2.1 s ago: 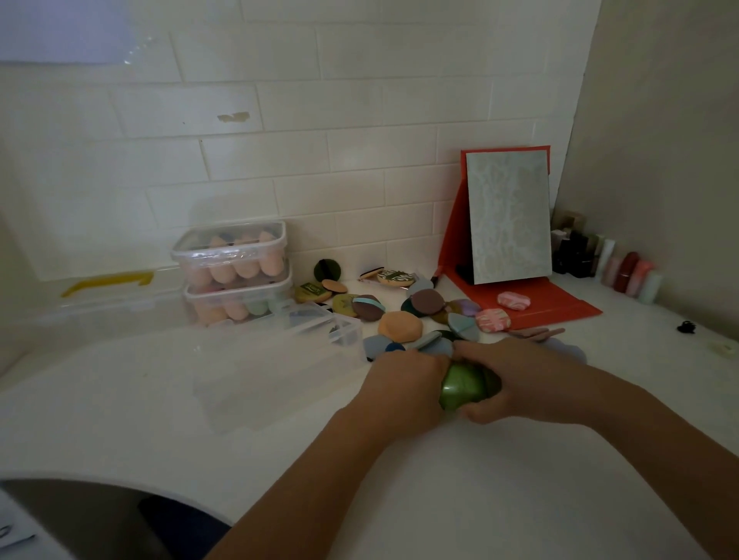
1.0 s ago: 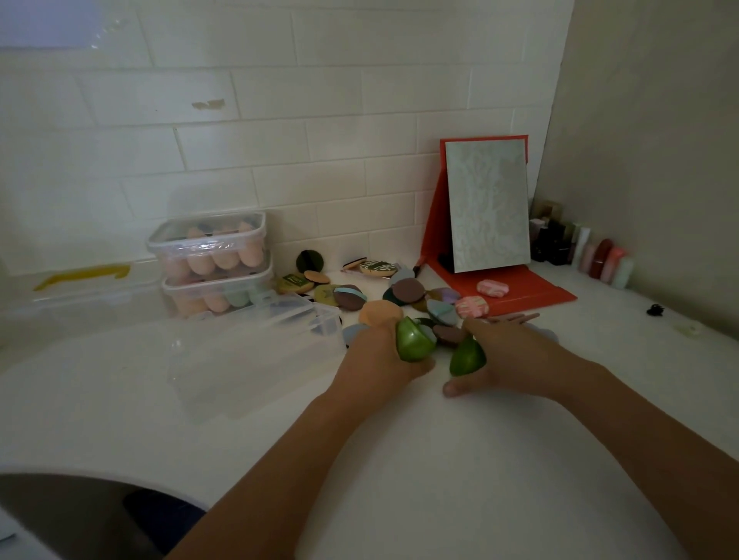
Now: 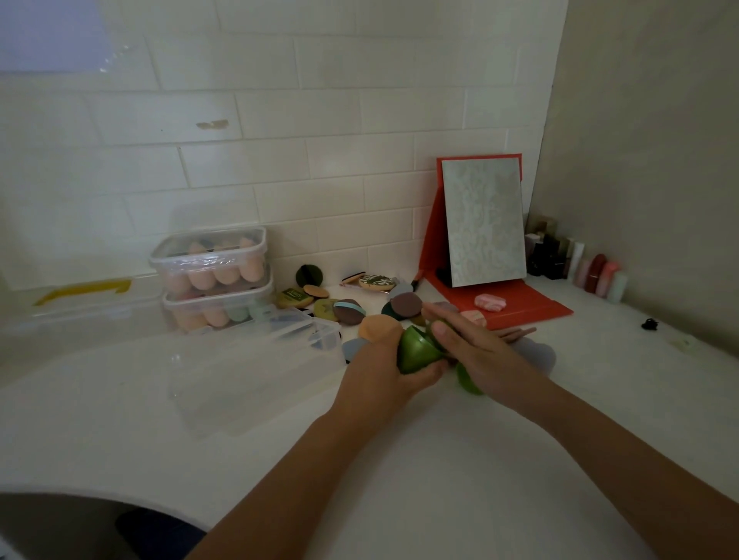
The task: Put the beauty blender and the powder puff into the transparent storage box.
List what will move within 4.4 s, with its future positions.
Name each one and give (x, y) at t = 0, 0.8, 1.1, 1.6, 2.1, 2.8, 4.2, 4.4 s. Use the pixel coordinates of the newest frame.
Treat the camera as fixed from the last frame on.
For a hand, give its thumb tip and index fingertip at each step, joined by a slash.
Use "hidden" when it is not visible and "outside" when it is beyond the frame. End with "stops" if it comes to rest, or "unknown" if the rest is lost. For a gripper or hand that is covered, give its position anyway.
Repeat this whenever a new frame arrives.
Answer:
green vegetable-shaped sponge case: (416, 350) (426, 350) (429, 353) (435, 349) (423, 341) (352, 316) (213, 382) (211, 375)
green round case cap: (469, 380) (469, 380) (480, 372) (471, 343) (452, 326) (391, 309) hidden hidden
transparent storage box with hinged lid: (260, 374) (260, 374) (260, 374) (260, 374) (260, 374) (260, 374) (276, 383) (275, 381)
left hand: (447, 358)/(422, 337) (444, 360)/(420, 328) (450, 362)/(428, 330) (453, 363)/(436, 347) (428, 335)/(430, 351) (382, 321)/(376, 308) (277, 368)/(279, 353) (265, 370)/(278, 347)
right hand: (428, 324)/(415, 304) (499, 388)/(499, 346) (459, 397)/(458, 352) (454, 378)/(435, 320) (447, 367)/(426, 310) (390, 337)/(383, 304) (324, 361)/(322, 349) (316, 359)/(320, 351)

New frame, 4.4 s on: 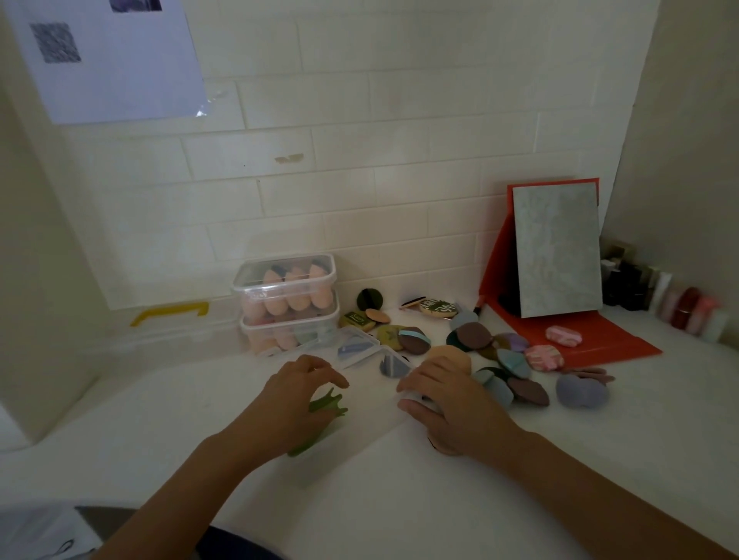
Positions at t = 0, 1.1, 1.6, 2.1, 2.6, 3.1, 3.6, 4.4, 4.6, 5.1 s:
green vegetable-shaped sponge case: (315, 423) hidden (372, 464) stops
transparent storage box with hinged lid: (356, 418) (336, 408) (342, 406) stops
round peach powder puff: (449, 358) (418, 317) (365, 369) (364, 366) (364, 372) (365, 370) hidden hidden hidden (373, 363)
cream puff with printed ribbon: (438, 308) (438, 308) (438, 308) (438, 308) (431, 304) (430, 273) (354, 359) (358, 384) (368, 380) (371, 386)
left hand: (344, 406)/(355, 381) (325, 414)/(340, 371) (333, 374)/(332, 349) (364, 377)/(367, 357) (360, 375)/(356, 365) (359, 367)/(353, 356) (367, 371)/(355, 350) (354, 413)/(366, 353) (367, 391)/(369, 361) (367, 386)/(365, 358)
right hand: (397, 398)/(395, 386) (420, 315)/(428, 317) (363, 358)/(361, 347) (360, 353)/(368, 344) (423, 311)/(434, 289) (435, 264)/(440, 267) (359, 350)/(358, 342) (359, 367)/(365, 358) (366, 374)/(377, 363) (353, 319)/(353, 317)

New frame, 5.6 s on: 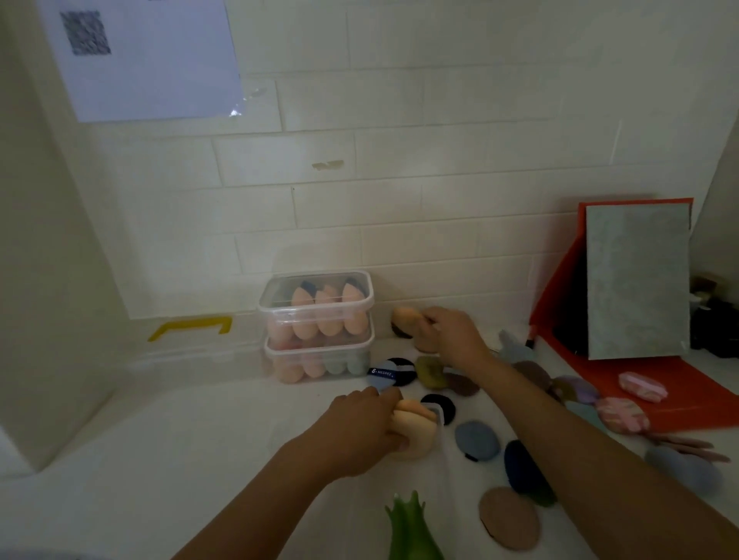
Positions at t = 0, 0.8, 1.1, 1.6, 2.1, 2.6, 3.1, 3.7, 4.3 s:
transparent storage box with hinged lid: (410, 491) (410, 491) (410, 491) (410, 491) (410, 491) (410, 491) (410, 491) (410, 491) outside
cream puff with printed ribbon: (413, 433) hidden hidden (415, 428) (426, 430) (426, 428) (428, 428) hidden hidden
tan puff with yellow printed back: (410, 322) (419, 436) (417, 439) (415, 444) (419, 449) (420, 450) (423, 449) hidden hidden
tan puff with yellow back: (431, 372) (431, 372) (431, 372) (431, 372) (431, 372) (434, 371) (440, 330) (433, 452) (424, 462)
left hand: (409, 434)/(404, 399) (402, 441)/(401, 401) (386, 480)/(405, 401) (426, 472)/(414, 404) (411, 464)/(408, 405) (413, 460)/(410, 406) (418, 460)/(409, 406) (412, 454)/(407, 414) (404, 492)/(418, 421)
right hand: (422, 321)/(423, 331) (421, 431)/(417, 417) (417, 437)/(426, 433) (419, 450)/(439, 431) (455, 389)/(467, 390) (419, 394)/(429, 351) (454, 329)/(453, 336) (439, 447)/(435, 431) (419, 470)/(430, 447)

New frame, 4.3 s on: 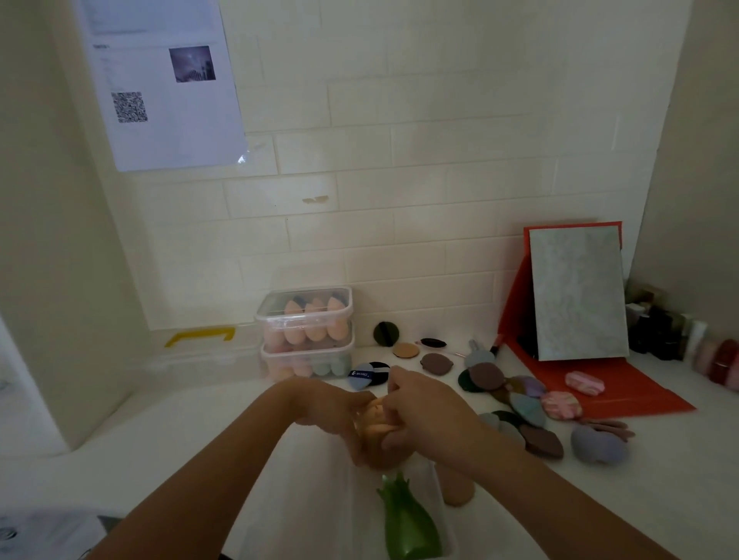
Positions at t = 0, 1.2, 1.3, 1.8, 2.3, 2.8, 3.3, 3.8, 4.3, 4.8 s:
transparent storage box with hinged lid: (402, 491) (366, 481) (372, 482) (380, 475) (380, 475) (380, 475) (380, 475) (380, 475) (387, 483) (396, 483)
tan puff with yellow back: (383, 436) (376, 438) (380, 437) (381, 432) (383, 431) (384, 431) (386, 430) (369, 420) stops
round black powder puff: (375, 373) (375, 373) (375, 373) (377, 372) (370, 375) (370, 366) (391, 351) (386, 437) (383, 443) (382, 447)
left hand: (364, 458)/(384, 408) (380, 463)/(381, 390) (385, 454)/(383, 395) (388, 444)/(380, 399) (388, 444)/(380, 397) (390, 445)/(375, 401) (390, 442)/(375, 397) (373, 441)/(373, 400) (380, 422)/(380, 408) (393, 416)/(377, 397)
right hand: (377, 440)/(387, 424) (429, 391)/(433, 388) (428, 391)/(432, 388) (385, 383)/(370, 355) (380, 367)/(378, 365) (380, 360)/(383, 368) (402, 357)/(399, 343) (386, 435)/(377, 423) (383, 444)/(397, 424) (381, 449)/(400, 426)

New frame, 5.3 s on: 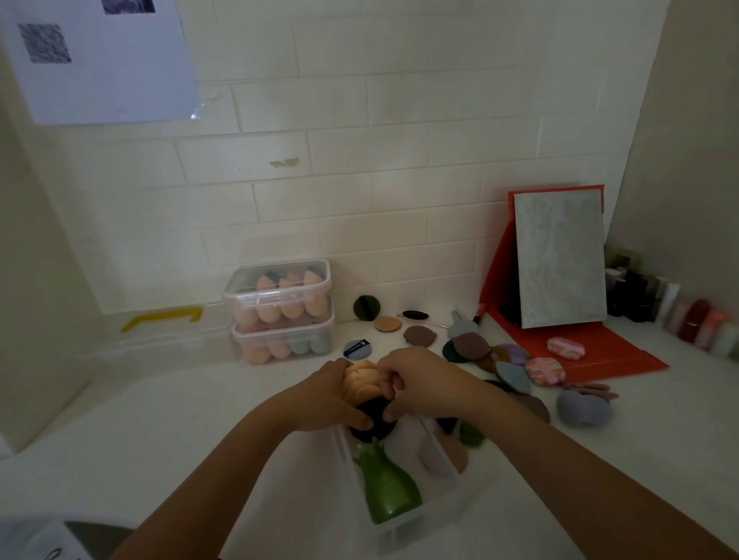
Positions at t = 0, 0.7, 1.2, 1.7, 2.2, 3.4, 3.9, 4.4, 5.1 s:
transparent storage box with hinged lid: (389, 456) (331, 430) (333, 426) (328, 440) (341, 447) (373, 459) (375, 454) (373, 456) (380, 458)
round peach powder puff: (363, 367) (316, 329) (312, 325) (318, 339) (342, 347) (357, 366) (369, 363) (377, 369) (384, 379)
cream puff with printed ribbon: (363, 376) (322, 343) (318, 339) (323, 353) (344, 360) (356, 375) (368, 374) (373, 379) (380, 386)
tan puff with yellow printed back: (363, 386) (325, 357) (322, 353) (326, 366) (345, 372) (353, 383) (367, 383) (369, 387) (376, 394)
tan puff with yellow back: (361, 395) (328, 369) (325, 364) (330, 378) (348, 383) (349, 392) (366, 393) (369, 395) (374, 401)
round black powder puff: (373, 419) (326, 396) (328, 392) (329, 404) (343, 408) (349, 419) (364, 418) (367, 418) (371, 423)
round dark green powder puff: (366, 307) (366, 307) (365, 322) (378, 337) stops
navy teardrop powder puff: (447, 425) (447, 425) (447, 425) (447, 425) (447, 425) (386, 444) (410, 429) stops
small green powder puff: (471, 434) (471, 434) (471, 434) (471, 434) (471, 434) hidden (468, 427) (411, 398) (419, 461)
left hand: (371, 423)/(363, 372) (325, 405)/(333, 361) (328, 401)/(335, 357) (330, 410)/(340, 363) (343, 419)/(351, 367) (360, 427)/(357, 378) (369, 428)/(365, 388) (364, 424)/(360, 377) (367, 427)/(365, 378)
right hand: (384, 417)/(389, 397) (378, 317)/(373, 286) (367, 325)/(361, 322) (390, 343)/(374, 333) (432, 347)/(424, 344) (377, 420)/(362, 427) (473, 452)/(453, 421) (410, 402)/(398, 392) (456, 374)/(423, 392)

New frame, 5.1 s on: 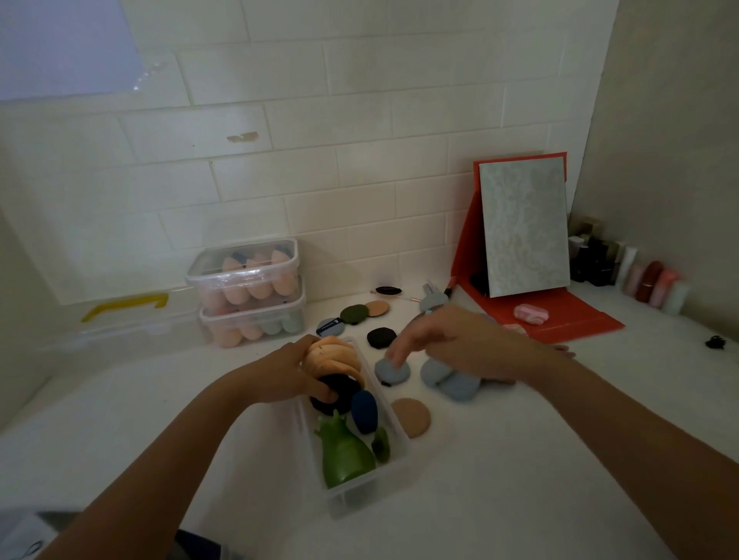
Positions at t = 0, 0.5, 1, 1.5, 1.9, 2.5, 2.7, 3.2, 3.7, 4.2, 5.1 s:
transparent storage box with hinged lid: (349, 427) (352, 415) (355, 409) (361, 393) (357, 393) (285, 408) (280, 404) (289, 396) (294, 404) (293, 405) (276, 408)
round peach powder puff: (333, 345) (341, 335) (356, 328) (345, 355) stops
cream puff with printed ribbon: (334, 354) (343, 340) (357, 330) (322, 366) (322, 366) (322, 366) (322, 366) (322, 366) (322, 366) (322, 366) hidden
tan puff with yellow printed back: (335, 364) (344, 348) (356, 339) (311, 371) (311, 371) (311, 371) (311, 371) (311, 371) (311, 371) (311, 371) hidden
tan puff with yellow back: (336, 372) (345, 356) (356, 348) (300, 378) (300, 378) (300, 378) (300, 378) (300, 378) (300, 378) (300, 378) hidden
round black powder puff: (336, 394) (343, 379) (352, 370) (290, 386) (290, 386) (290, 386) (290, 386) (290, 386) (290, 386) (290, 386) hidden
lavender powder puff: (550, 373) (550, 373) (550, 373) (550, 373) (550, 373) (550, 373) (550, 373) (543, 371) (537, 369) (301, 352) (266, 424)
left hand: (337, 400)/(335, 353) (337, 387)/(344, 343) (348, 378)/(356, 324) (343, 352)/(331, 301) (270, 363)/(240, 397) (239, 344)/(250, 314) (256, 332)/(267, 317) (275, 326)/(283, 315) (273, 331)/(280, 321) (264, 331)/(278, 317) (259, 323)/(271, 308)
right hand: (420, 343)/(387, 362) (479, 349)/(468, 359) (494, 345)/(500, 354) (426, 349)/(399, 316) (390, 398)/(370, 373) (343, 421)/(316, 386) (357, 425)/(335, 404) (492, 346)/(471, 343) (538, 382)/(522, 365) (295, 365)/(287, 329) (272, 405)/(263, 407)

